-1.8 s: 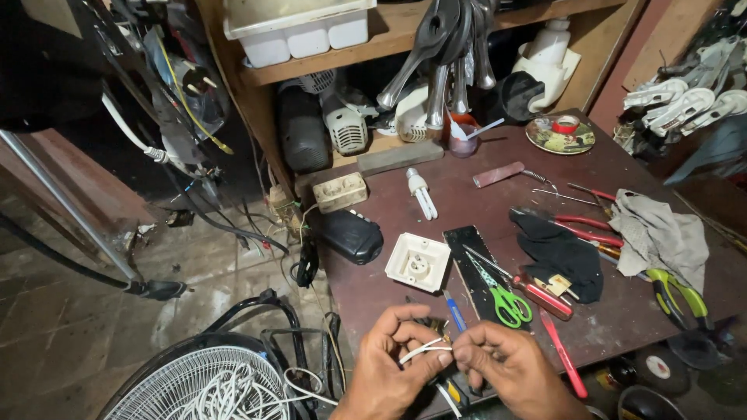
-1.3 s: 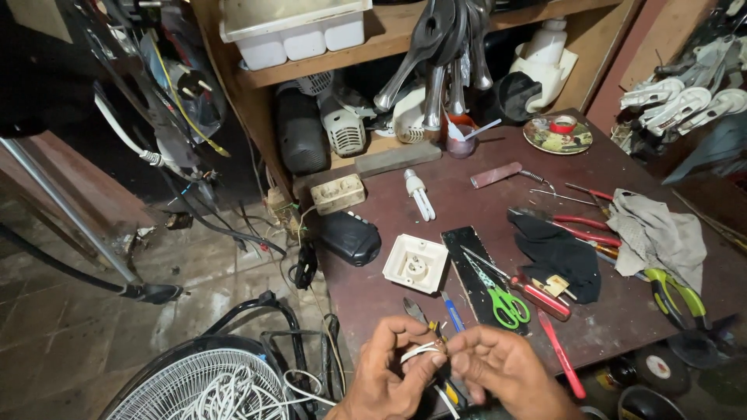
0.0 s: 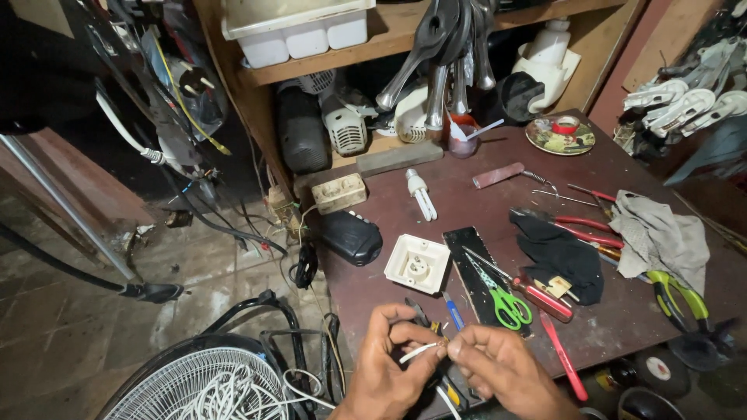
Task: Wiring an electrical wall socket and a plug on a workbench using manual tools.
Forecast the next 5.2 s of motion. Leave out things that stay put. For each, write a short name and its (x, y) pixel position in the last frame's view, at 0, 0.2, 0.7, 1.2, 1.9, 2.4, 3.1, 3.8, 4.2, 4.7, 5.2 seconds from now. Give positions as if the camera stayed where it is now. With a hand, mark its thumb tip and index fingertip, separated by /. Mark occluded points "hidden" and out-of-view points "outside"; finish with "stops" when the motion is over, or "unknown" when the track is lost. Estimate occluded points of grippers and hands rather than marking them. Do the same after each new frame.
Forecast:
white electrical cable: (418, 351) (416, 348) (421, 360) (416, 364) (412, 356) (425, 357) (429, 341) (424, 338) (432, 336) (430, 329) (391, 305)
left hand: (443, 351)/(415, 317) (443, 345)/(412, 307) (454, 361)/(425, 299) (447, 354)/(433, 302) (441, 344)/(422, 301) (446, 350)/(429, 306) (433, 340)/(413, 304) (422, 331)/(402, 303) (434, 343)/(415, 311) (432, 334)/(412, 306) (388, 313)/(370, 290)
right hand: (451, 347)/(459, 365) (458, 340)/(448, 320) (457, 354)/(438, 335) (455, 354)/(458, 352) (471, 328)/(449, 323) (449, 338)/(455, 347) (442, 346)/(439, 342) (457, 344)/(450, 311) (449, 329)/(452, 332) (445, 337)/(440, 335) (507, 303)/(501, 288)

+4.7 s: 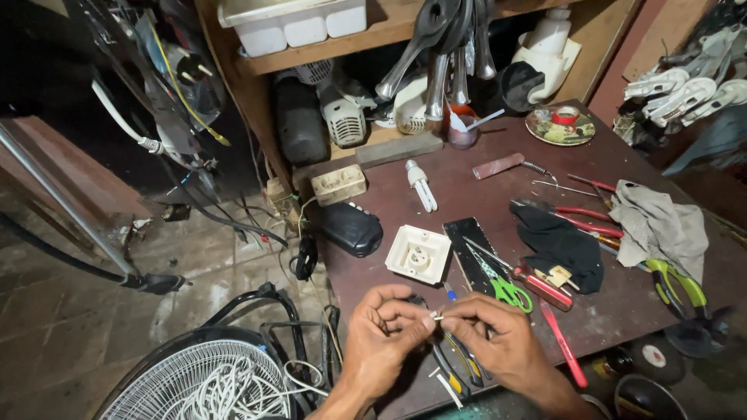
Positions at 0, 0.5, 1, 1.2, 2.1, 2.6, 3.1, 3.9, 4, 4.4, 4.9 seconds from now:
white electrical cable: (432, 317) (392, 294) (410, 304) (410, 302) (411, 303) (405, 302) (403, 324) (399, 321) (399, 321) (400, 325) (403, 326)
left hand: (434, 322)/(413, 295) (390, 302)/(371, 279) (407, 308)/(389, 287) (407, 309)/(390, 287) (411, 310)/(394, 288) (415, 305)/(393, 283) (426, 315)/(400, 288) (423, 315)/(394, 307) (423, 316)/(391, 312) (421, 316)/(385, 313) (430, 316)/(398, 299)
right hand: (447, 325)/(441, 323) (508, 291)/(502, 277) (469, 318)/(471, 314) (470, 316)/(478, 321) (472, 317)/(446, 301) (453, 309)/(478, 313) (438, 311)/(467, 316) (440, 322)/(439, 322) (437, 325)/(434, 324) (436, 319)/(438, 319) (438, 320)/(440, 321)

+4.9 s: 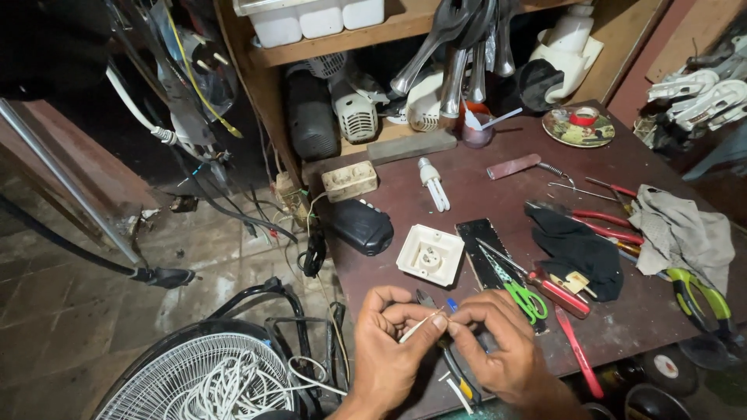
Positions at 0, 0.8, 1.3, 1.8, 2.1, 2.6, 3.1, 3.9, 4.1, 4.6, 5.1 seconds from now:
white electrical cable: (416, 329) (444, 326) (443, 332) (440, 329) (420, 341) (414, 353) (443, 336) (411, 342) (429, 335) (423, 343) (417, 334)
left hand: (444, 319)/(411, 301) (441, 334)/(442, 323) (436, 335)/(445, 326) (445, 335)/(422, 304) (446, 340)/(429, 316) (451, 340)/(426, 323) (447, 339)/(424, 313) (442, 329)/(417, 326) (448, 333)/(431, 320) (442, 337)/(431, 339) (432, 323)/(420, 327)
right hand: (453, 325)/(455, 326) (456, 329)/(454, 331) (456, 333)/(454, 330) (455, 336)/(455, 344) (459, 331)/(460, 344) (464, 337)/(461, 340) (459, 347)/(456, 344) (448, 343)/(447, 352) (454, 342)/(457, 349) (452, 352)/(458, 358) (448, 345)/(441, 333)

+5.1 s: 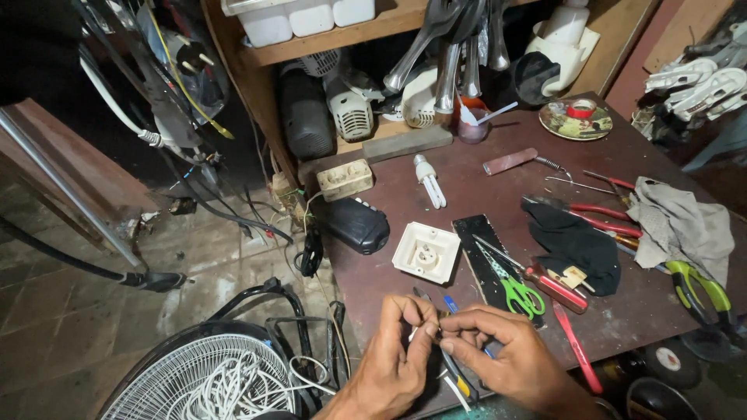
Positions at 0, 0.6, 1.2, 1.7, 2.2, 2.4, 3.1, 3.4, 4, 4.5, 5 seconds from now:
white electrical cable: (414, 334) (439, 328) (434, 323) (433, 324) (423, 312) (421, 304) (420, 308) (420, 304) (410, 314) (411, 311) (428, 315)
left hand: (429, 323)/(416, 326) (445, 330)/(417, 296) (438, 324)/(408, 309) (433, 324)/(414, 296) (420, 310)/(397, 291) (419, 307)/(398, 289) (414, 304)/(404, 291) (413, 304)/(408, 296) (435, 320)/(411, 294) (430, 318)/(410, 302) (416, 320)/(417, 293)
right hand: (446, 344)/(439, 332) (450, 333)/(460, 344) (441, 331)/(453, 341) (452, 322)/(456, 331) (489, 299)/(483, 278) (496, 293)/(493, 281) (477, 309)/(471, 297) (480, 308)/(477, 306) (444, 325)/(443, 325) (441, 330)/(444, 329) (453, 321)/(455, 277)

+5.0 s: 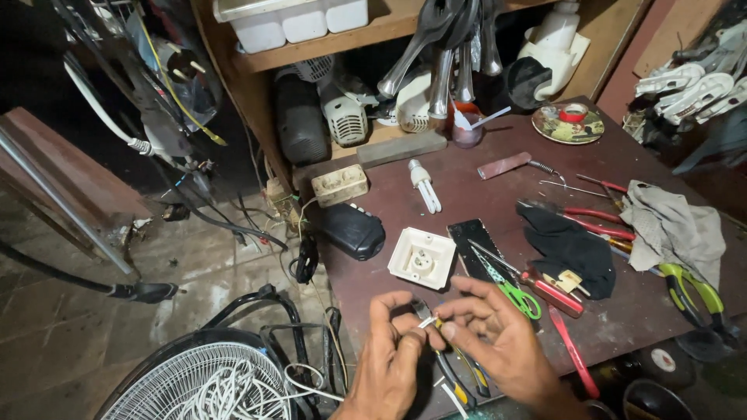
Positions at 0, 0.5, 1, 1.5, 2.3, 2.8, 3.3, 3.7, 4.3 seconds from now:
white electrical cable: (425, 323) (423, 337) (436, 328) (425, 328) (403, 243) (408, 239) (411, 242) (413, 240) (409, 234)
left hand: (413, 330)/(413, 301) (437, 336)/(433, 319) (427, 327)/(434, 326) (435, 321)/(426, 336) (408, 247)/(400, 241) (420, 242)/(405, 240) (421, 245)/(406, 234) (421, 244)/(409, 232) (425, 251)/(409, 227)
right hand: (450, 329)/(452, 285) (452, 327)/(449, 299) (453, 322)/(479, 312) (451, 316)/(458, 303) (529, 264)/(530, 258) (533, 263)/(533, 258) (532, 267)/(534, 259) (530, 268)/(531, 261) (493, 271)/(490, 265)

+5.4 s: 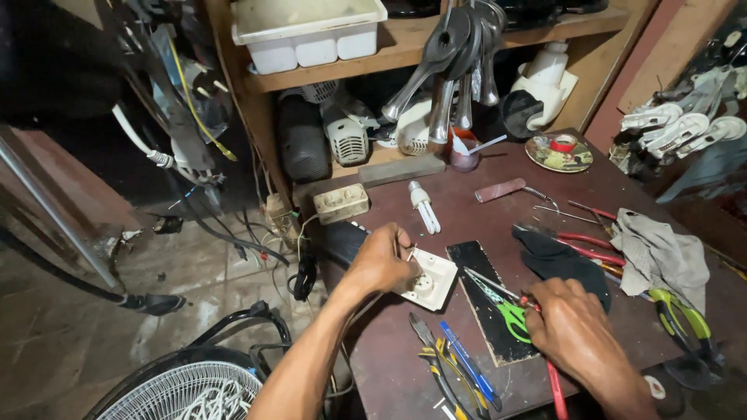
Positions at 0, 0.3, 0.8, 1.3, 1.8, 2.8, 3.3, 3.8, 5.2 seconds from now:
red-handled screwdriver: (526, 301) (512, 294) (471, 301) (469, 299) (460, 286) (532, 301) (527, 295) (519, 289) (453, 278)
right hand: (534, 313)/(530, 290) (528, 305)/(509, 282) (489, 320)/(473, 298) (484, 320)/(470, 294) (474, 296)/(476, 294) (476, 294)/(468, 286) (475, 293)/(464, 283) (459, 284)/(456, 284) (434, 275)/(445, 283)

